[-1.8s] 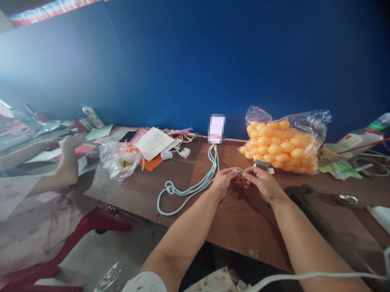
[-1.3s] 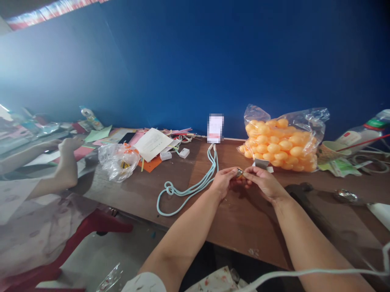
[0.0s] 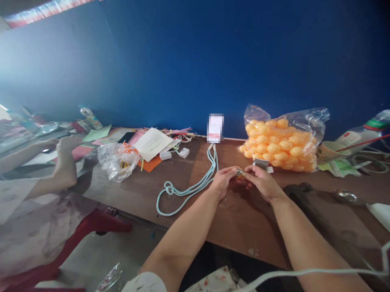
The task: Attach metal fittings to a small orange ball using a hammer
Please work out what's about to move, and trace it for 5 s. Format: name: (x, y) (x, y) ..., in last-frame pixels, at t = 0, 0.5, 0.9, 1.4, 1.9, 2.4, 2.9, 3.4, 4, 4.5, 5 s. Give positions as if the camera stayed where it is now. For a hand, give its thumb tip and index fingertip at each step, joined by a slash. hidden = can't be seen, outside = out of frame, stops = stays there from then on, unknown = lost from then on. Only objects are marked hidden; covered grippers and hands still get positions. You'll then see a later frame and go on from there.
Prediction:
small orange ball with metal fittings: (239, 174) (239, 171) (238, 172) (236, 169) (235, 167) (238, 170) stops
claw hammer: (307, 207) (307, 207) (307, 207) (298, 201) (290, 195) (281, 190) (259, 186) (261, 186) (262, 187) (265, 187) (266, 188)
left hand: (239, 168)/(241, 168) (235, 167)/(241, 166) (237, 168)/(240, 168) (231, 166)/(236, 163) (230, 164)/(235, 161) (234, 166)/(237, 162) stops
right hand: (243, 172)/(246, 173) (244, 169)/(246, 171) (241, 171)/(244, 172) (263, 160)/(262, 164) unknown

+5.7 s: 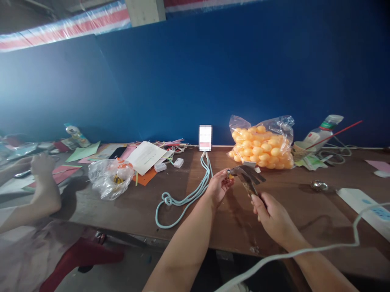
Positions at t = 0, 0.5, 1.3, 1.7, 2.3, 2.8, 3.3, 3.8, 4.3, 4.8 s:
claw hammer: (249, 185) (250, 184) (295, 193) (293, 184) stops
right hand: (253, 197)/(256, 205) (254, 197)/(255, 204) (298, 201)/(306, 207) (288, 183)/(287, 181) (245, 169)/(245, 171) (247, 168)/(246, 172) (250, 164)/(249, 166) (249, 163)/(252, 164) (244, 166)/(243, 165) (236, 173)/(235, 173)

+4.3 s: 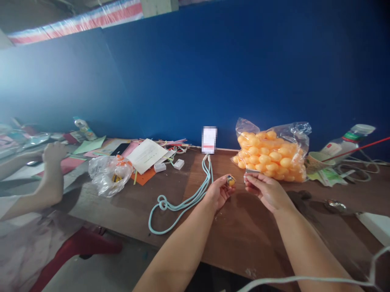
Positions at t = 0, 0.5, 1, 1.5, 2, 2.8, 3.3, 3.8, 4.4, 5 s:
right hand: (247, 176)/(246, 175) (237, 182)/(237, 182) (238, 182)/(238, 183) stops

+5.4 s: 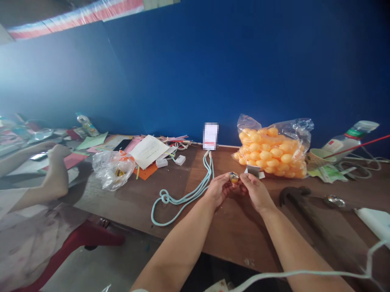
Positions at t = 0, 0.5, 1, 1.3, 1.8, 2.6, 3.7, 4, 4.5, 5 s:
claw hammer: (303, 209) (303, 209) (303, 209) (303, 209) (303, 209) (304, 208) (251, 191) (258, 192) (253, 192) (251, 191)
right hand: (241, 175)/(240, 181) (237, 178)/(240, 181) (241, 174)/(241, 181) (238, 177)/(239, 181) (236, 178)/(238, 181) (313, 216)/(320, 217) (258, 210)/(261, 218) stops

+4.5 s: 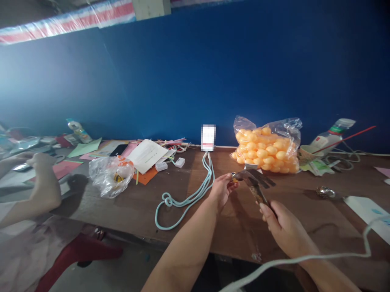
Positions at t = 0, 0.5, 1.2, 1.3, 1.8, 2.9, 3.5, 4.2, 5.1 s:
claw hammer: (254, 188) (252, 188) (258, 187) (258, 188) (255, 190) (293, 199) (298, 194) stops
right hand: (263, 205)/(267, 215) (261, 206)/(265, 214) (264, 207)/(266, 216) (264, 207)/(266, 215) (262, 207)/(265, 216) (297, 202)/(299, 199) (249, 169)/(250, 172) (253, 169)/(254, 171) (239, 174)/(237, 174)

